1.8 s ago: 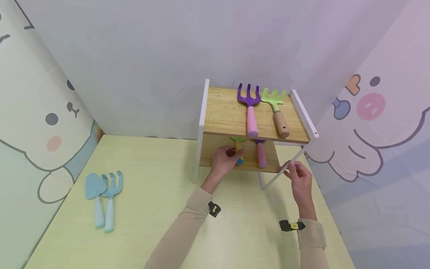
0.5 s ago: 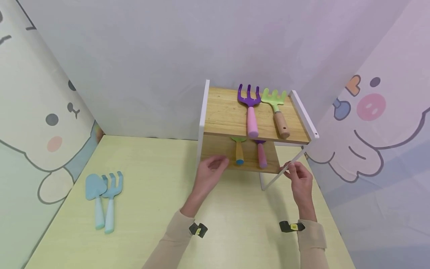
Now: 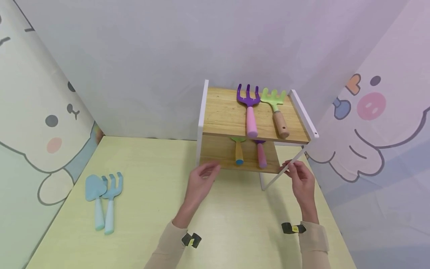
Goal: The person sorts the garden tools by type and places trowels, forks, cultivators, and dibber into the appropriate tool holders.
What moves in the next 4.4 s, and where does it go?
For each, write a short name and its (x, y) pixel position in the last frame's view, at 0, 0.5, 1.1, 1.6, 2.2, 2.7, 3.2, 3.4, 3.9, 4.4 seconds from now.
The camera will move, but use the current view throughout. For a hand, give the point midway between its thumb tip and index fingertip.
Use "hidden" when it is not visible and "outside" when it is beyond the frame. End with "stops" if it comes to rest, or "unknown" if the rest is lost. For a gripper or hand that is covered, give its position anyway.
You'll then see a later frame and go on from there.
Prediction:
left hand: (219, 168) (207, 175) (188, 183) (175, 189) (159, 194) (145, 198) (132, 202) (127, 203) (111, 208) (101, 215)

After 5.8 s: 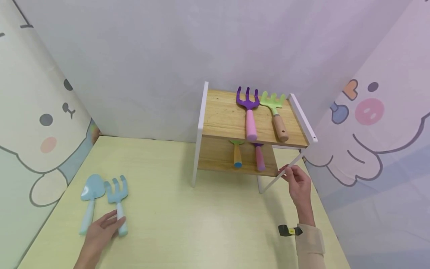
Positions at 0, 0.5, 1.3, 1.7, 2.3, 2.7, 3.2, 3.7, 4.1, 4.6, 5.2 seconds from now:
light blue garden fork: (119, 203) (128, 204) (135, 202) (138, 199) (146, 195) (156, 191) (168, 186) (178, 175) (190, 163) (204, 147) (215, 135)
left hand: (117, 217) (124, 219) (132, 219) (136, 216) (144, 211) (152, 210) (164, 205) (174, 197) (184, 186) (199, 170) (214, 151)

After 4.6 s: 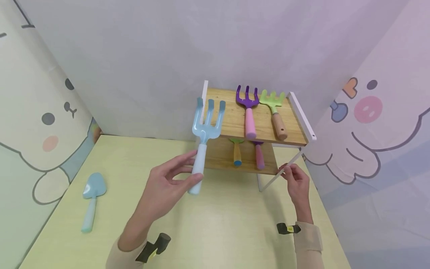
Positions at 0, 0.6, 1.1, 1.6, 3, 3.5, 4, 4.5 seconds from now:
light blue garden fork: (203, 145) (214, 133) (213, 126) (218, 117) (221, 105) stops
left hand: (198, 167) (213, 149) (214, 137) (222, 134) (224, 122) (218, 129) (208, 138) (195, 148)

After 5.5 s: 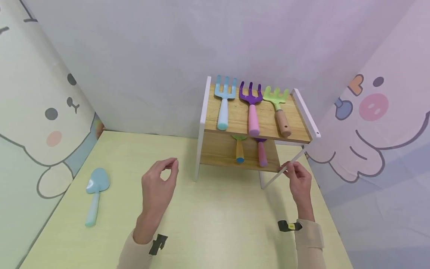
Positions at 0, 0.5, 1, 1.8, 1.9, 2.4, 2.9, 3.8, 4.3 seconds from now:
left hand: (175, 164) (163, 172) (152, 180) (134, 193) (131, 194) (121, 197) (110, 199) (89, 206) (84, 209)

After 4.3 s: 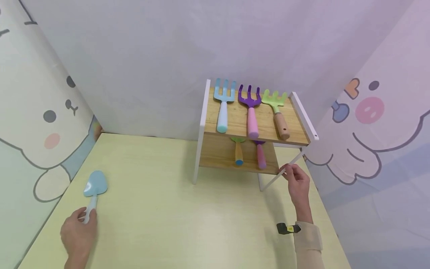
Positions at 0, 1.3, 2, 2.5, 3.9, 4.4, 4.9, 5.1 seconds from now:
light blue trowel: (94, 198) (96, 199) (104, 200) (112, 201) (131, 198) (141, 198) (146, 197) (151, 196)
left hand: (81, 213) (87, 213) (97, 213) (106, 214) (125, 216) (135, 217) (141, 216) (145, 216)

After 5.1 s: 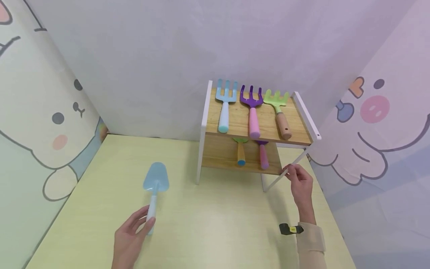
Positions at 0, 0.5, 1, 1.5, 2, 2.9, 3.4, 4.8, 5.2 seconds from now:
light blue trowel: (154, 196) (167, 194) (183, 193) (194, 189) (205, 183) (213, 168) (217, 159) (220, 147) (220, 144)
left hand: (149, 215) (161, 214) (176, 212) (187, 207) (199, 202) (210, 186) (217, 174) (225, 157) (223, 157)

